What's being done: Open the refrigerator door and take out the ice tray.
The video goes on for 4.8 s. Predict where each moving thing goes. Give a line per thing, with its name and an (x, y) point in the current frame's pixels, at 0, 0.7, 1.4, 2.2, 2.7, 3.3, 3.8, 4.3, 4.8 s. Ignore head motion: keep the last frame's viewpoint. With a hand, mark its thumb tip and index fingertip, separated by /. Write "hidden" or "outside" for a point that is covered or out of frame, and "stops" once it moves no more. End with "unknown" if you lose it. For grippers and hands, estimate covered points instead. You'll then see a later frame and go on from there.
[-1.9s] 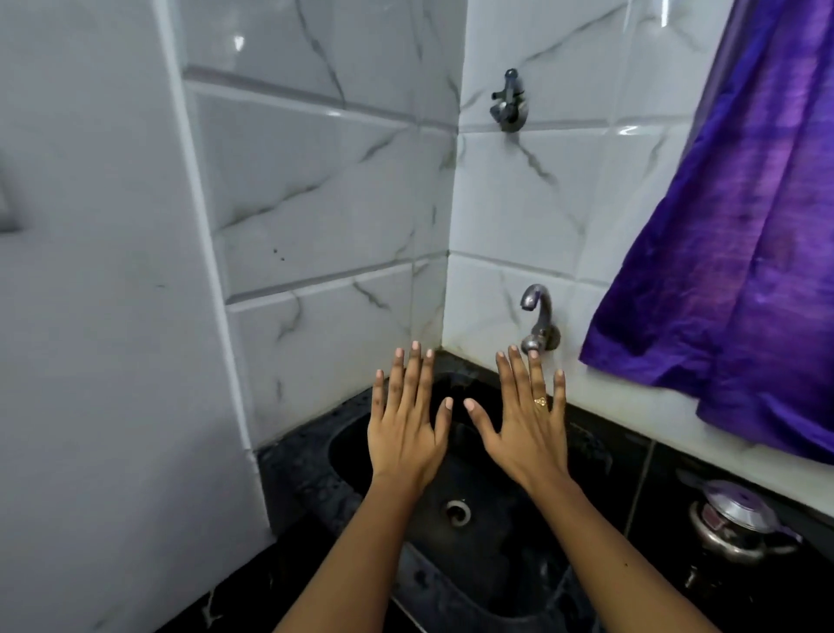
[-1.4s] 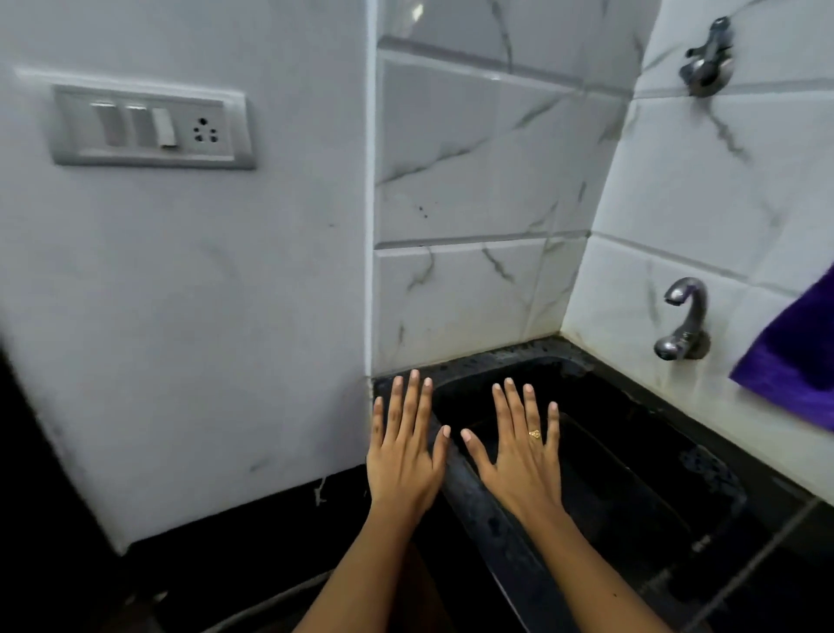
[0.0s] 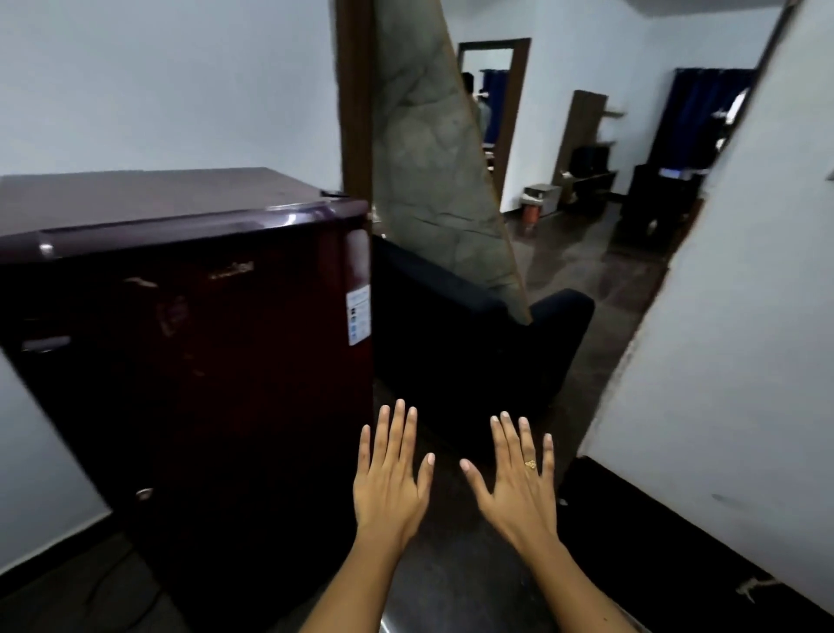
maroon refrigerator door: (228, 405) (228, 405) (228, 405) (226, 361) (235, 384) (290, 448) (368, 453) (442, 436) (470, 433)
left hand: (429, 456)/(407, 408) (199, 451)/(166, 409) (19, 376)/outside (17, 316)/outside (45, 360)/(13, 346) (203, 440)/(105, 393) (390, 513)/(321, 435) (444, 473)/(416, 416) (497, 464)/(478, 402)
right hand: (465, 458)/(494, 420) (237, 450)/(273, 393) (35, 378)/(85, 341) (70, 368)/(79, 358) (84, 410)/(113, 413) (248, 467)/(271, 421) (458, 449)/(464, 411) (525, 471)/(573, 416) (546, 452)/(611, 401)

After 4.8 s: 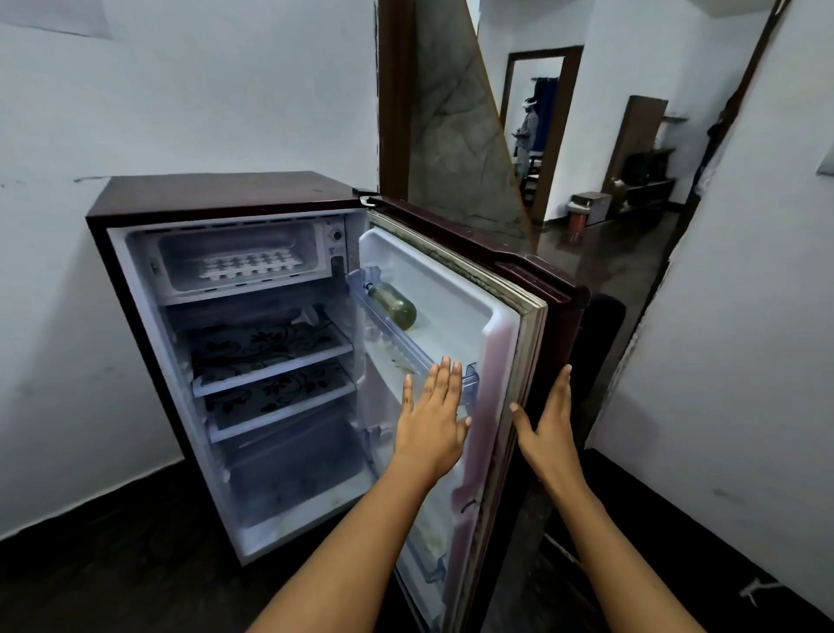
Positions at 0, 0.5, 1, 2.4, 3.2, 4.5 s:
maroon refrigerator door: (463, 398) (477, 382) stops
white ice tray: (249, 265) (249, 265) (249, 265) (249, 265) (251, 262) (253, 342)
left hand: (466, 407)/(454, 355) (394, 409)/(373, 361) (271, 403)/(244, 368) (226, 282)/(198, 261) (213, 269)/(196, 262) (201, 359)/(185, 340)
right hand: (509, 400)/(568, 360) (430, 410)/(454, 359) (296, 402)/(318, 363) (249, 270)/(264, 248) (267, 272)/(290, 252) (276, 362)/(318, 332)

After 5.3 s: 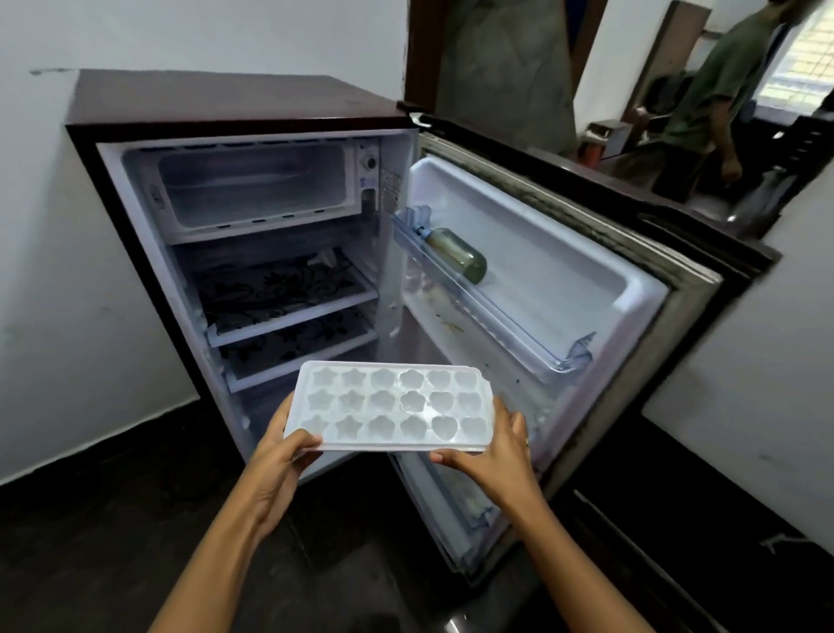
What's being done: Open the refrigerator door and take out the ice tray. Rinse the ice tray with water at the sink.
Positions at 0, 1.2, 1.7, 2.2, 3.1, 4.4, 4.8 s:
white ice tray: (391, 407) (827, 629) outside outside outside outside outside
left hand: (318, 439)/(317, 385) (679, 576)/(702, 525) outside outside outside outside outside
right hand: (426, 457)/(480, 391) outside outside outside unknown

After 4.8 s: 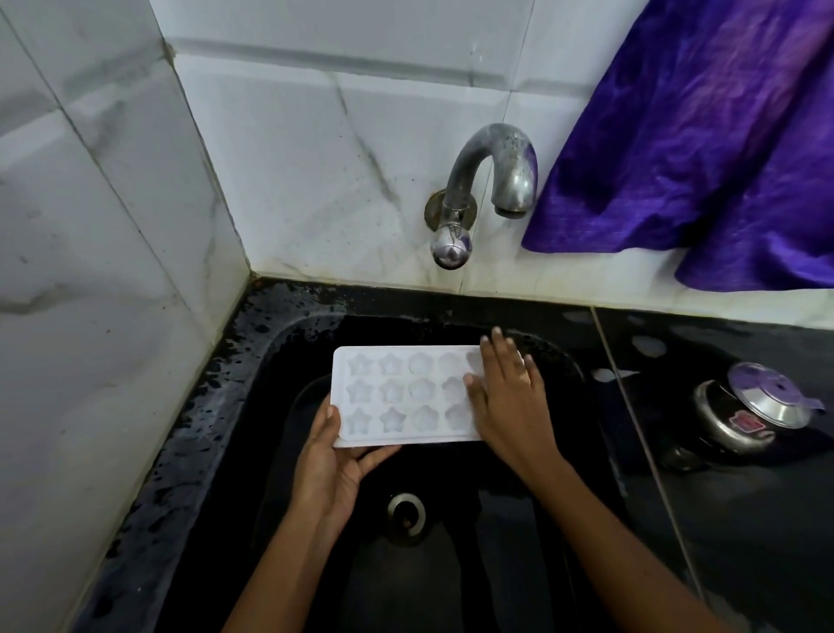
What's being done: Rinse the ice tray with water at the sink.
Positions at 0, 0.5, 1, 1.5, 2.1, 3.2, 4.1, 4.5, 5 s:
white ice tray: (424, 394) (443, 392) (451, 392) (461, 408) (465, 386) (467, 391) (415, 392) (392, 403) (407, 410)
left hand: (338, 402)/(354, 384) (346, 396)/(363, 379) (353, 393)/(369, 376) (371, 404)/(388, 390) (373, 392)/(387, 376) (391, 374)/(410, 374) (290, 389)/(360, 388) (306, 430)/(312, 428) (311, 441)/(324, 397)
right hand: (470, 373)/(486, 333) (450, 299)/(471, 234) (464, 274)/(429, 237) (385, 411)/(406, 361) (367, 422)/(375, 368) (409, 354)/(431, 318) (497, 364)/(492, 327) (497, 352)/(476, 344) (503, 399)/(493, 367)

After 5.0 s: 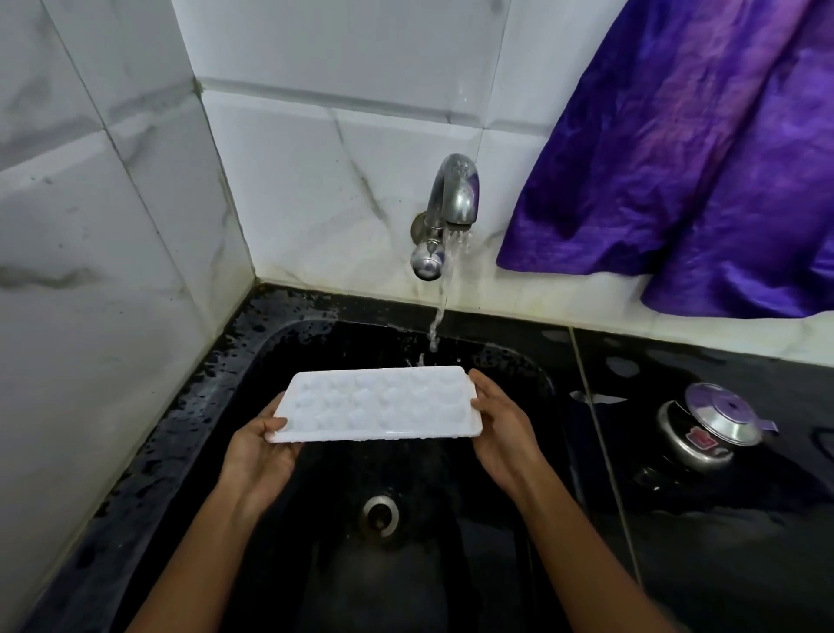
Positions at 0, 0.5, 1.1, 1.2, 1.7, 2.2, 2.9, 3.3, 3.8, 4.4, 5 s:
white ice tray: (378, 405) (423, 403) (480, 392) (489, 391) (464, 370) (397, 356) (388, 360) (455, 362) (463, 380) (377, 384) (375, 387)
left hand: (287, 425)/(305, 388) (337, 396)/(349, 373) (396, 386)/(400, 361) (407, 384)/(410, 361) (379, 362)/(388, 341) (310, 353)/(327, 342) (298, 357)/(315, 344) (371, 354)/(386, 345) (380, 368)/(394, 360) (284, 382)/(300, 366) (281, 385)/(296, 367)
right hand: (466, 399)/(461, 370) (515, 410)/(510, 382) (569, 401)/(561, 372) (579, 402)/(566, 370) (549, 373)/(547, 349) (483, 356)/(480, 332) (474, 361)/(470, 334) (537, 358)/(534, 335) (450, 296)/(443, 247) (426, 260)/(423, 238) (464, 369)/(476, 347)

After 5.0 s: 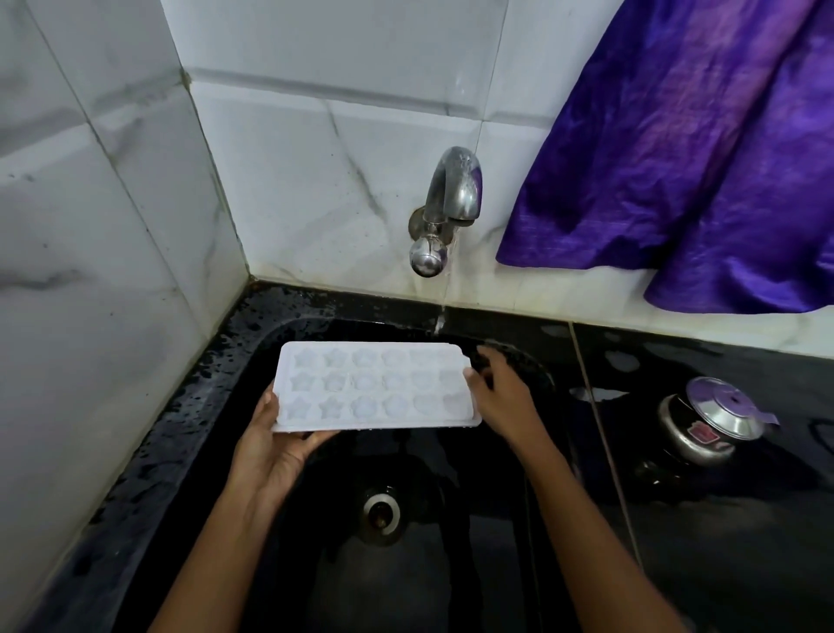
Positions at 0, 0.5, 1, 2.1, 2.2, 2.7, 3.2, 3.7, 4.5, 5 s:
white ice tray: (375, 386) (393, 418) (399, 414) (398, 408) (399, 406) (407, 403) (419, 402) (419, 401) (419, 395) (417, 390)
left hand: (279, 387)/(293, 368) (305, 412)/(319, 381) (302, 410)/(315, 380) (299, 404)/(307, 377) (300, 402)/(310, 376) (308, 401)/(314, 376) (318, 399)/(328, 373) (321, 394)/(332, 369) (319, 387)/(331, 363) (322, 383)/(334, 358)
right hand: (465, 367)/(477, 344) (487, 423)/(486, 389) (473, 398)/(470, 377) (471, 389)/(475, 384) (471, 390)/(475, 381) (475, 384)/(476, 373) (492, 378)/(485, 371) (493, 377)/(486, 372) (489, 371)/(482, 368) (491, 369)/(487, 359)

